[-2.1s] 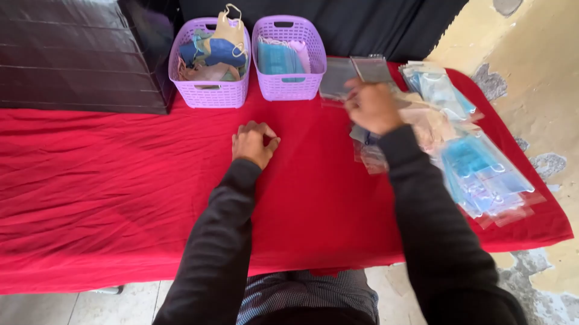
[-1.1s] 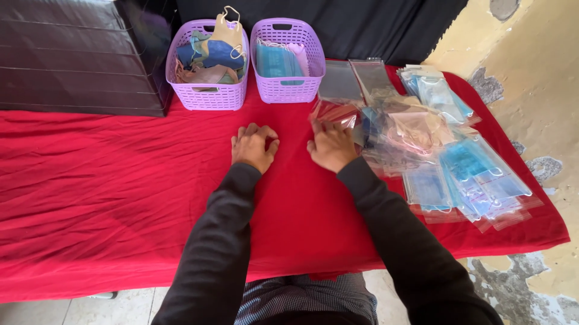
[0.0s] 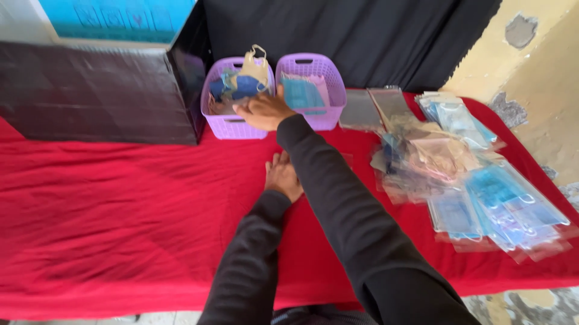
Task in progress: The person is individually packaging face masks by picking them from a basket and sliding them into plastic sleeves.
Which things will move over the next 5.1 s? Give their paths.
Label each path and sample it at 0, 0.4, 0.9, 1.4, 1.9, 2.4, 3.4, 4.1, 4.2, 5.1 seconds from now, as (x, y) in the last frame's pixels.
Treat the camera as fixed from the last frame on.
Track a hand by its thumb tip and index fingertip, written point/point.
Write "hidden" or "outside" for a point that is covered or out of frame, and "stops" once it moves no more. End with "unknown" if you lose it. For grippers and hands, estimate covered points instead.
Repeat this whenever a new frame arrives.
clear plastic sleeve: (324, 163) (329, 165) (314, 163) (302, 142) (304, 164) (310, 157) (302, 153) (310, 150) (311, 150) (307, 164)
pale pink face mask: (233, 106) (227, 105) (322, 115) (371, 182) stops
left hand: (303, 176)/(300, 164) (305, 178)/(302, 169) (299, 165)/(291, 166) (288, 148)/(277, 132) (295, 149)/(262, 117) (293, 146)/(284, 130) (280, 143)/(290, 139) (291, 143)/(310, 145) (297, 143)/(315, 147) (294, 152)/(283, 123)
right hand: (237, 106)/(248, 113) (236, 108)/(241, 122) (336, 108)/(335, 96) (328, 153)/(335, 133) (330, 162)/(328, 160) (337, 154)/(336, 150) (330, 171)/(306, 162) (321, 179)/(305, 155) (317, 177)/(306, 156) (305, 189)/(293, 165)

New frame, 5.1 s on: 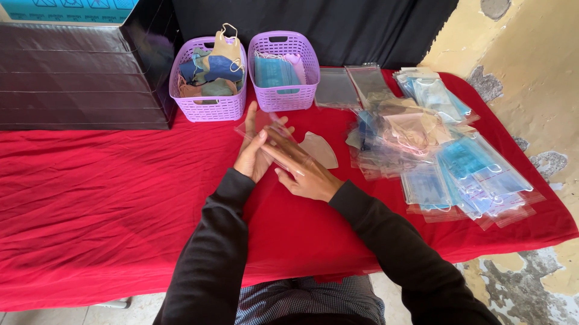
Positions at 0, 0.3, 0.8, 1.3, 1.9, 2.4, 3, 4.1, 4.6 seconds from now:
clear plastic sleeve: (276, 144) (294, 135) (285, 143) (275, 141) (260, 131) (256, 124) (248, 124) (279, 102) (281, 102)
pale pink face mask: (319, 150) (319, 150) (319, 150) (319, 150) (319, 150) (312, 151) (314, 136) (304, 151) (305, 149)
left hand: (263, 132)/(253, 104) (254, 126)/(247, 106) (250, 130)/(258, 99) (263, 130)/(244, 103) (243, 117)/(238, 101) (233, 101)/(224, 88) (216, 107)/(218, 92) (259, 121)/(270, 96) (284, 133)/(288, 104)
right hand: (275, 169)/(259, 145) (282, 155)/(291, 108) (308, 126)/(289, 114) (300, 140)/(278, 121) (284, 163)/(257, 146) (315, 137)/(314, 127) (315, 133)/(316, 123) (302, 136)/(308, 134) (298, 129)/(304, 133)

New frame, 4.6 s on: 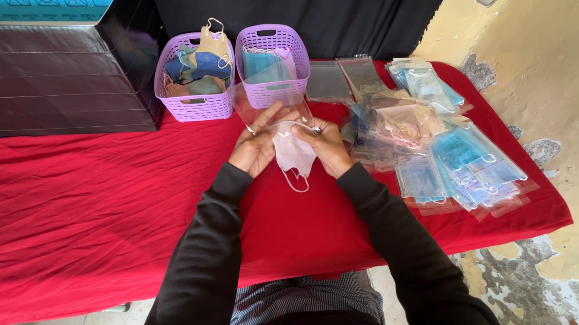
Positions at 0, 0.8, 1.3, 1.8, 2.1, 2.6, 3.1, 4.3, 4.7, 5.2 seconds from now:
clear plastic sleeve: (270, 99) (270, 97) (272, 108) (259, 104) (259, 106) (259, 102) (259, 100) (262, 104) stops
pale pink face mask: (293, 149) (281, 135) (279, 134) (259, 120) (256, 119) (256, 112) (259, 106) (263, 107) (264, 109) (259, 108)
left hand: (274, 131)/(278, 101) (271, 129)/(274, 103) (273, 125)/(277, 113) (241, 110)/(257, 104) (231, 106)/(254, 100) (226, 105)/(261, 99) (217, 104)/(258, 95) (225, 108)/(267, 99) (226, 112)/(271, 100) (219, 115)/(264, 102)
right hand: (288, 127)/(295, 130) (294, 131)/(297, 132) (295, 127)/(301, 135) (281, 150)/(271, 134) (279, 157)/(269, 139) (280, 156)/(270, 130) (285, 145)/(280, 116) (269, 161)/(257, 127) (270, 160)/(257, 127) (273, 162)/(256, 137)

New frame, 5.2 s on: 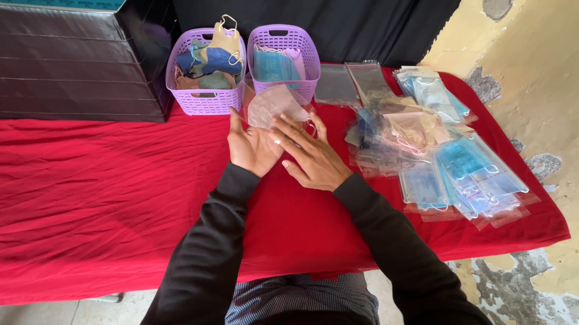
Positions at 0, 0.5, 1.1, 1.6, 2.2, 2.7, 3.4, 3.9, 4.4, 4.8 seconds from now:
clear plastic sleeve: (276, 107) (276, 108) (274, 107) (274, 106) (275, 112) (259, 122) (247, 128) (252, 126) (268, 118) (289, 103)
pale pink face mask: (274, 107) (274, 108) (273, 107) (272, 104) (271, 107) (260, 117) (245, 125) (248, 121) (268, 117) (285, 98)
left hand: (232, 111)/(278, 101) (223, 105)/(276, 94) (215, 104)/(269, 94) (227, 107)/(282, 102) (246, 108)/(289, 105) (224, 110)/(256, 94) (221, 115)/(253, 96) (231, 116)/(258, 95) (247, 112)/(263, 99) (265, 114)/(271, 118)
right hand: (282, 161)/(268, 135) (286, 160)/(273, 137) (285, 161)/(274, 140) (283, 162)/(273, 131) (281, 163)/(271, 128) (278, 168)/(265, 139) (273, 179)/(257, 147) (270, 177)/(256, 143) (275, 167)/(269, 127) (292, 155)/(291, 111)

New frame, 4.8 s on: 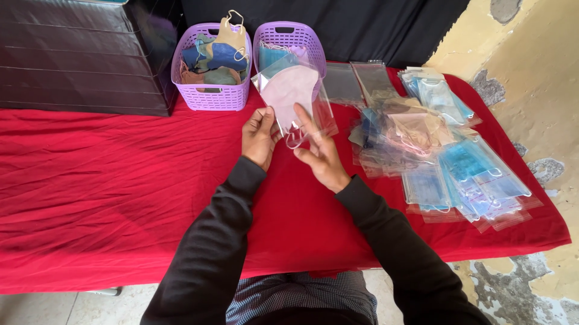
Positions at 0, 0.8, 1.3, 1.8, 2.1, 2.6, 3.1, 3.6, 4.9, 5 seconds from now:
clear plastic sleeve: (295, 99) (307, 94) (307, 106) (300, 114) (302, 115) (292, 113) (303, 118) (396, 65) (412, 127) (412, 127)
pale pink face mask: (290, 94) (299, 89) (294, 104) (287, 115) (288, 116) (281, 112) (284, 116) (387, 63) (411, 126) (411, 126)
left hand: (270, 110)/(275, 114) (286, 116)/(288, 120) (260, 100)/(274, 101) (283, 112)/(282, 108) (279, 110)/(283, 111) (261, 105)/(265, 110) (277, 108)/(276, 109) (263, 107)/(274, 109) (275, 139)/(275, 134) (275, 140)/(275, 136)
right hand: (296, 152)/(297, 107) (309, 144)/(308, 99) (316, 140)/(309, 105) (307, 140)/(294, 118) (304, 140)/(292, 119) (317, 119)/(328, 96) (319, 118)/(318, 111) (422, 81)/(416, 83) (315, 130)/(327, 109) (320, 129)/(335, 112)

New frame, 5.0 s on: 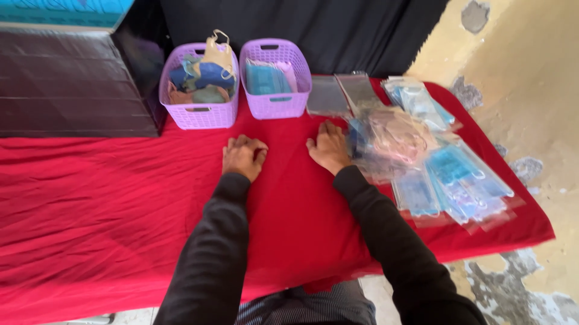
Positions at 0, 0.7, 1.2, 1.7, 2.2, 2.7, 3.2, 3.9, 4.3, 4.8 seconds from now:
clear plastic sleeve: (326, 96) (326, 96) (326, 96) (326, 99) (323, 107) (279, 148) (269, 152) (270, 146) (241, 138) (276, 148)
gray-green face mask: (208, 95) (208, 95) (208, 95) (208, 95) (208, 95) (208, 95) (208, 95) (216, 63) (296, 152) (307, 164)
left hand: (264, 153)/(264, 150) outside/(305, 302) (340, 310)/(333, 308) (287, 148)/(285, 148) (263, 135)/(270, 132) (262, 148)/(247, 123) (272, 163)/(270, 151) (273, 155)/(266, 133) (240, 140)/(237, 138) (275, 142)/(270, 136)
right hand: (308, 140)/(321, 123) (309, 128)/(316, 112) (307, 126)/(312, 107) (308, 131)/(316, 111) (315, 104)/(319, 88) (301, 136)/(305, 117) (218, 102)/(219, 101) (229, 57)/(222, 53) (299, 129)/(293, 126) (284, 133)/(283, 124)

